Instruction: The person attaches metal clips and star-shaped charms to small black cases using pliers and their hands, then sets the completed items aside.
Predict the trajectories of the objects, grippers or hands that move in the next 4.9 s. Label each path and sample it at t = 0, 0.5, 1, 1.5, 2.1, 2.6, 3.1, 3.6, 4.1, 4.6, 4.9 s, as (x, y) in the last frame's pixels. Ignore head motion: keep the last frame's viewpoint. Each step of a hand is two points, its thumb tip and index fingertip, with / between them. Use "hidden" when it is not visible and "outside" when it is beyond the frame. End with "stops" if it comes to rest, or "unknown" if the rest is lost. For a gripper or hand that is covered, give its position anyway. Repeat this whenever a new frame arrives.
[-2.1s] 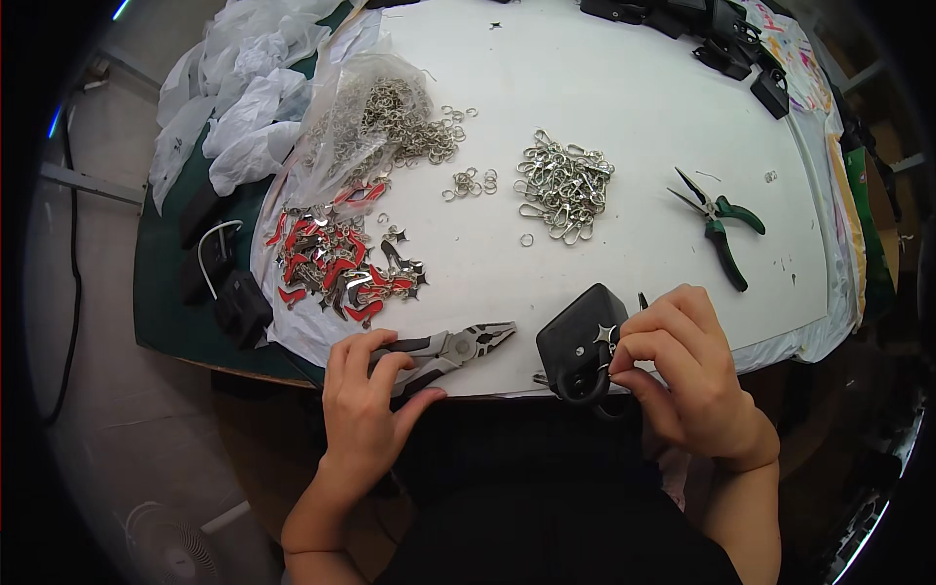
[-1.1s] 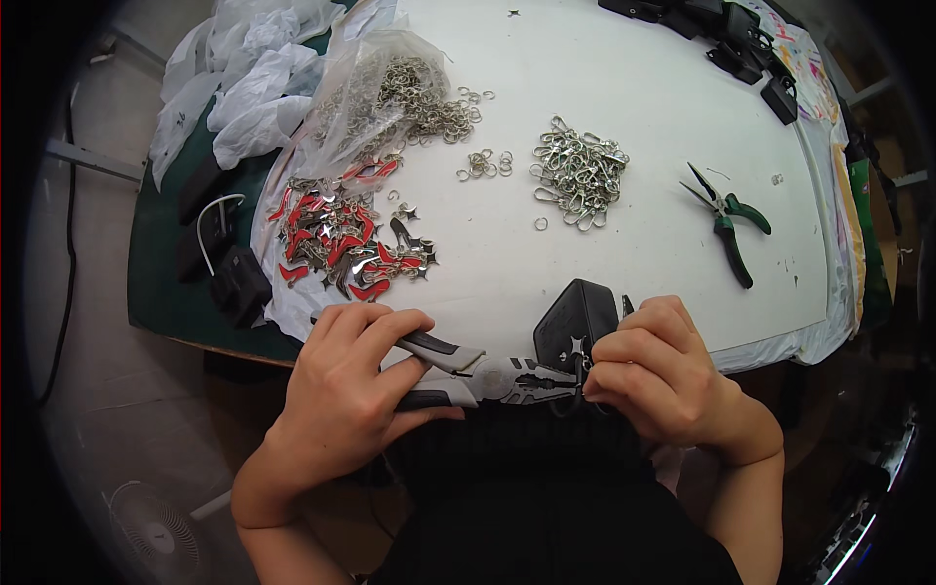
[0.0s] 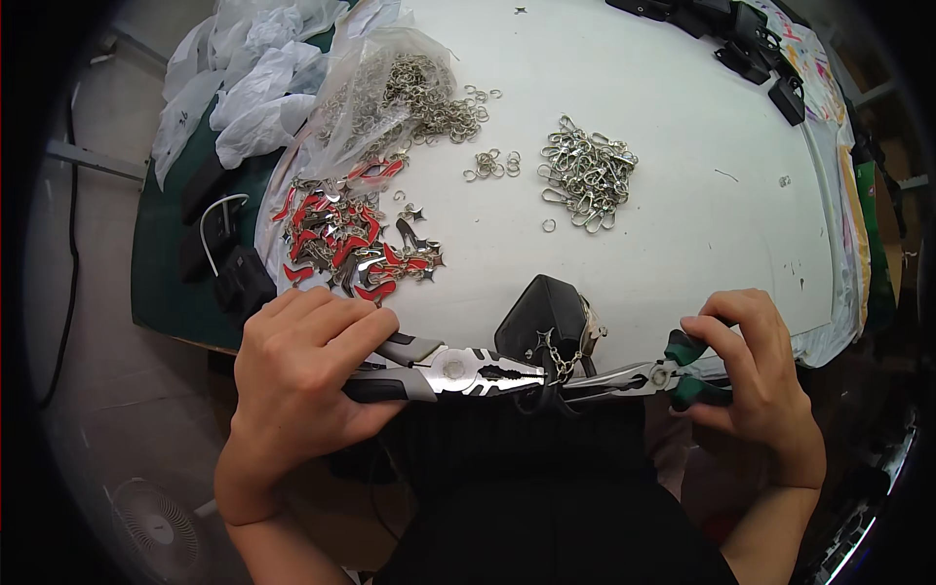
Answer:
grey and black pliers: (439, 370) (431, 371) (438, 363) (458, 348) stops
green needle-nose pliers: (673, 376) (667, 376) (661, 365) (695, 362) (703, 313) (740, 209) stops
black mini handbag with charm: (544, 331) (535, 326) (541, 321) (573, 335) (557, 351) (568, 364) (287, 460) hidden hidden hidden hidden
black mini handbag: hidden hidden hidden hidden hidden hidden hidden hidden outside (558, 19) (451, 190)
small silver jump ring: hidden hidden hidden hidden hidden hidden (510, 162) (552, 180) (572, 230) (680, 164) (640, 178)
left hand: (391, 388)/(386, 326) (389, 389)/(374, 322) (403, 385)/(386, 316) (449, 371)/(416, 328) (550, 356)/(547, 332) (572, 365)/(586, 334) (286, 489)/(280, 459) (450, 286)/(455, 231) outside (544, 42)/(531, 11) (429, 238)/(402, 171)
right hand: (677, 396)/(691, 321) (657, 412)/(680, 333) (651, 403)/(675, 326) (681, 400)/(705, 322) (695, 353)/(711, 291) (727, 214)/(750, 179) (519, 158)/(517, 149) (573, 178)/(563, 173) (590, 241)/(584, 230) (682, 168)/(690, 153) (644, 185)/(649, 168)

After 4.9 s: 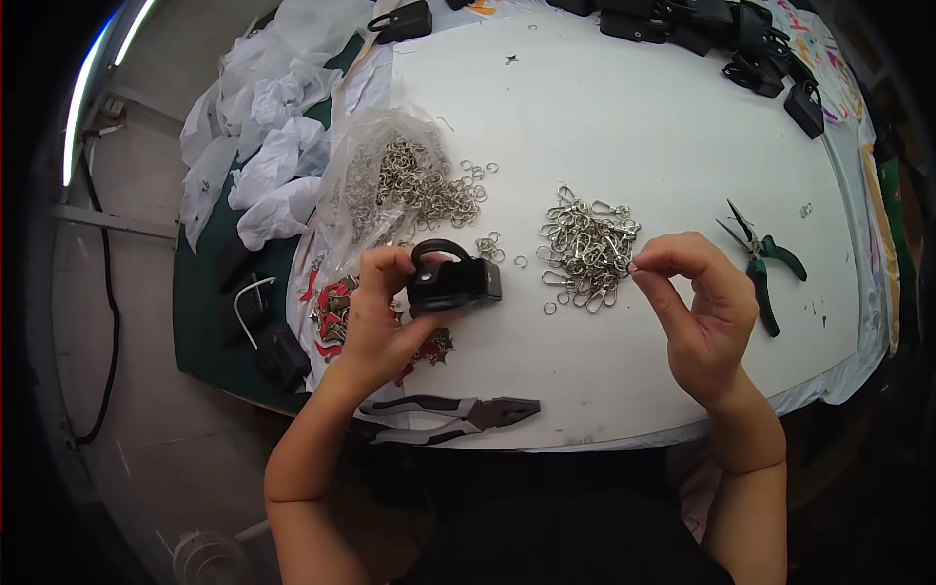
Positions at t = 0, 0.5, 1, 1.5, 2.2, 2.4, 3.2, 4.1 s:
black mini handbag: (455, 282) (448, 287) (448, 287) (448, 287) (448, 287) (448, 287) (448, 287) (524, 386)
silver metal clip: hidden hidden (564, 300) (557, 303) (582, 346) (578, 357) hidden (618, 385)
small silver jump ring: (632, 268) (618, 262) (613, 282) (593, 304) (591, 326) (591, 325) (600, 348) (566, 396)
left hand: (445, 316)/(410, 262) (556, 319)/(577, 296) (556, 317)/(549, 299) (553, 306)/(551, 290) (574, 336)/(571, 317) (569, 348)/(563, 330) (455, 314)/(363, 264) (536, 409)/(521, 331)
right hand: (638, 273)/(641, 258) (625, 266)/(628, 255) (621, 288)/(619, 274) (607, 306)/(601, 296) (602, 341)/(592, 329) (605, 335)/(596, 323) (609, 353)/(616, 345) (575, 396)/(578, 390)

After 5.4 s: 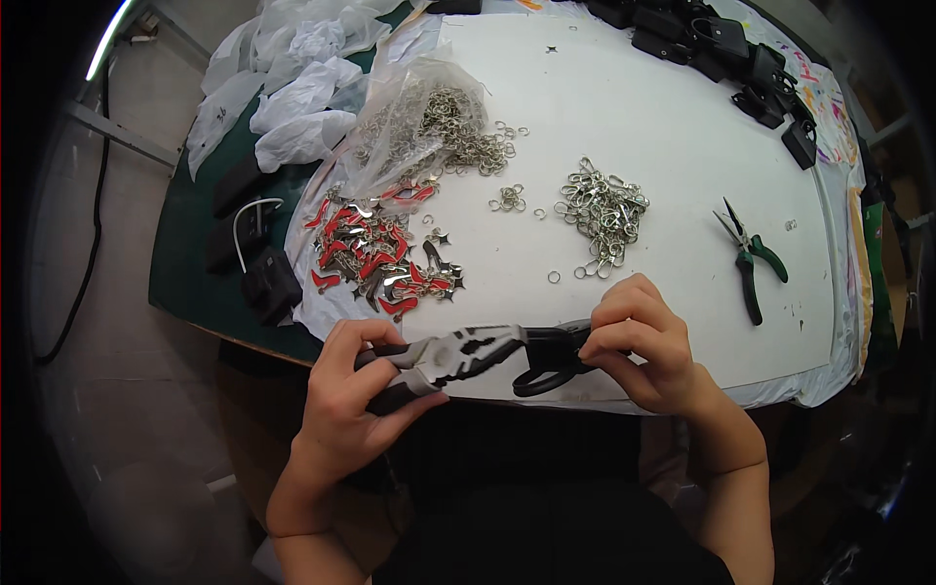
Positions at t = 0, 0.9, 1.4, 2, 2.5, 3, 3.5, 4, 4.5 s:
grey and black pliers: (436, 361) (464, 351) (447, 359) (437, 368) (446, 362) stops
green needle-nose pliers: (747, 253) (747, 253) (675, 364) (659, 382) (661, 374) (656, 363) (733, 243) (736, 253) (736, 253)
black mini handbag: (559, 351) (570, 334) (547, 348) (530, 362) (537, 356) (541, 357) (547, 272) (517, 291) (517, 291)
silver metal clip: hidden (612, 327) (599, 351) hidden hidden (599, 341) (586, 279) (552, 294) (552, 294)
small silver jump ring: hidden (563, 346) (549, 358) (544, 370) (548, 363) hidden hidden hidden hidden
left hand: (436, 403)/(396, 378) (427, 384)/(402, 357) (414, 377)/(408, 320) (383, 388)/(390, 315) (410, 382)/(406, 314) (509, 384)/(486, 314) (547, 304)/(567, 233) (482, 332)/(486, 209) (382, 254)/(382, 239)
right hand: (581, 357)/(588, 349) (739, 280)/(767, 240) (669, 398)/(698, 319) (652, 426)/(675, 349) (658, 412)/(682, 340) (654, 391)/(671, 325) (701, 278)/(721, 233) (549, 276)/(552, 274) (558, 240)/(557, 236)

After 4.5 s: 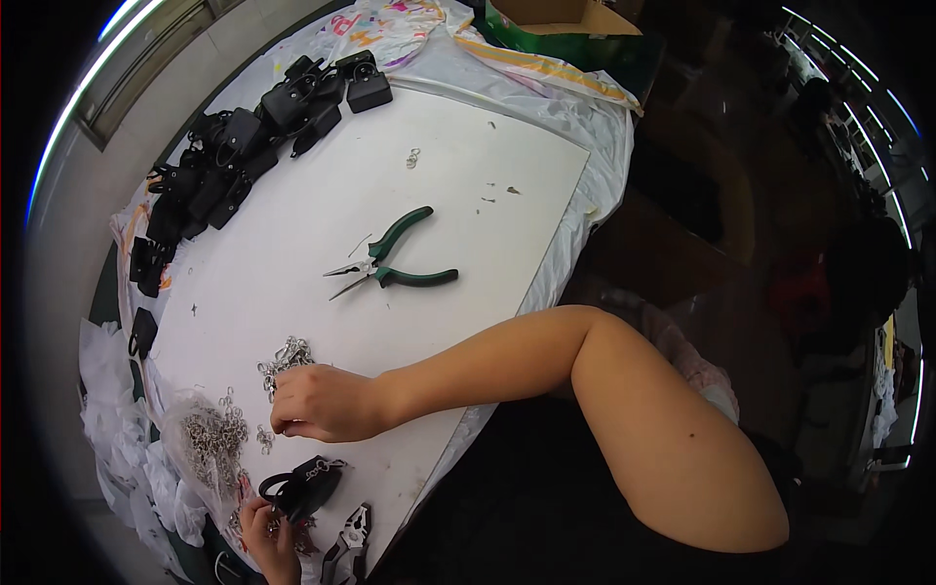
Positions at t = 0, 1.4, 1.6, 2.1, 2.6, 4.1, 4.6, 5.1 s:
black mini handbag: (306, 488) (306, 488) (306, 488) (306, 488) (327, 475) (354, 470) (362, 476) (354, 472)
small silver jump ring: hidden (237, 457) (233, 458) (237, 454) (275, 488) (302, 464) (306, 462) (310, 460)
left hand: (282, 522)/(271, 516) (227, 466)/(231, 458) (223, 472)/(231, 469) (227, 479)/(232, 475) (356, 518)/(323, 510) (328, 476)/(301, 468) (334, 478)/(305, 475) (332, 476)/(295, 468)
right hand: (289, 438)/(287, 435) (242, 460)/(238, 456) (233, 455)/(233, 455) (235, 450)/(236, 451) (269, 481)/(267, 479) (322, 462)/(299, 465) (328, 466)/(307, 465) (322, 470)/(312, 461)

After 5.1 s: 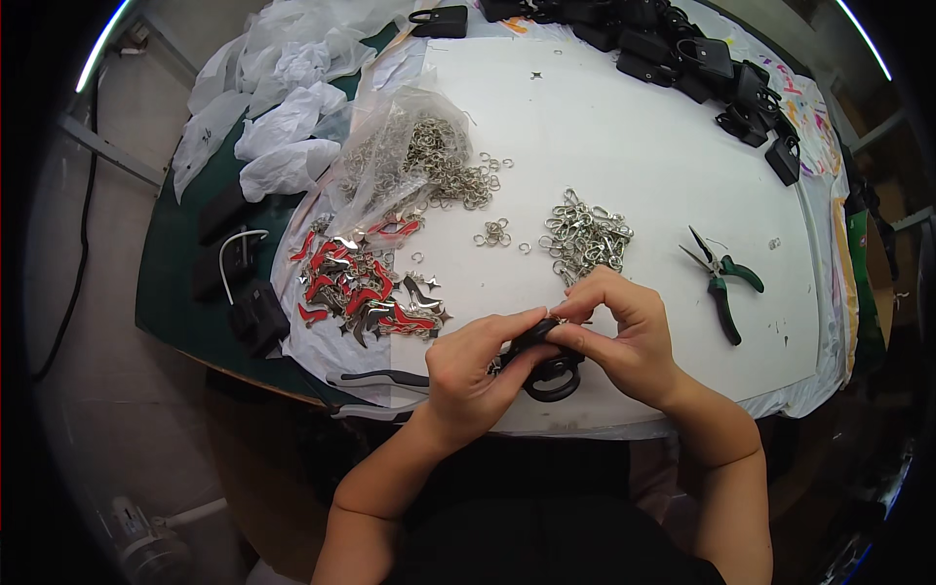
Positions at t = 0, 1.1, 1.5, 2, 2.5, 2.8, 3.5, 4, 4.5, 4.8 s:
black mini handbag: (544, 360) (592, 412) (594, 425) (603, 441) (602, 450) (586, 452) (524, 351) (521, 338) (525, 333) (522, 323)
red high-heel charm with star: hidden hidden hidden hidden hidden (561, 392) (556, 352) (564, 369) (571, 385) (575, 395)
small silver jump ring: (553, 317) (586, 370) (600, 393) (609, 409) (604, 418) (589, 403) (557, 369) (556, 366) (552, 348) (552, 347)
left hand: (545, 348)/(541, 309) (554, 394)/(563, 384) (547, 405)/(553, 403) (554, 424)/(560, 421) (552, 434)/(555, 427) (555, 448)/(555, 429) (523, 394)/(535, 361) (525, 379)/(534, 358) (528, 364)/(531, 342) (529, 363)/(536, 343)
right hand: (550, 337)/(555, 321) (589, 385)/(598, 364) (601, 411)/(606, 385) (600, 429)/(606, 403) (599, 436)/(601, 412) (584, 437)/(586, 409) (556, 381)/(552, 366) (554, 381)/(562, 359) (556, 372)/(561, 352) (558, 359)/(566, 345)

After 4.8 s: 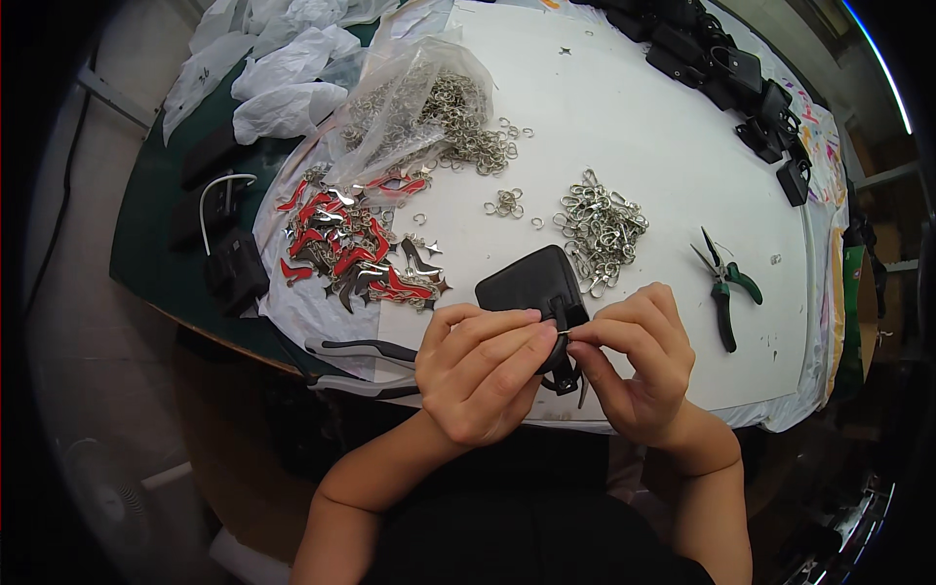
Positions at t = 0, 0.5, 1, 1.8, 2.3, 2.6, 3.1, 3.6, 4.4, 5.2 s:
grey and black pliers: (388, 371) (388, 371) (423, 355) (441, 397) (431, 387) (427, 390) (417, 397) (416, 393) (414, 359) (452, 356)
green needle-nose pliers: (725, 279) (725, 279) (725, 279) (725, 279) (725, 279) (734, 287) (642, 418) (641, 419) (675, 387) (723, 291)
black mini handbag: (534, 303) (539, 335) (550, 344) (543, 350) (541, 355) (541, 355) (528, 362) (515, 357) (561, 338) (310, 453)
silver metal clip: hidden hidden (501, 361) hidden hidden hidden hidden hidden (520, 387) hidden
red high-heel charm with star: (582, 386) hidden hidden hidden (591, 369) (594, 375) (585, 388) (578, 377) (618, 356) (320, 513)
small silver jump ring: (563, 332) (573, 353) (563, 381) (549, 391) (540, 396) (538, 404) (528, 413) (534, 398) hidden hidden
left hand: (535, 347)/(551, 327) (516, 405)/(510, 371) (408, 394)/(377, 377) (404, 434)/(375, 399) (369, 413)/(357, 373) (370, 403)/(382, 343) (368, 402)/(365, 351) (353, 408)/(356, 332) (406, 393)/(384, 344) (244, 519)/(239, 472)
right hand: (566, 346)/(579, 332) (573, 355)/(589, 343) (568, 382)/(582, 365) (558, 405)/(563, 395) (715, 303)/(747, 259) (723, 312)/(738, 272) (625, 454)/(654, 364) (616, 463)/(644, 372) (651, 436)/(671, 351) (710, 311)/(732, 268)

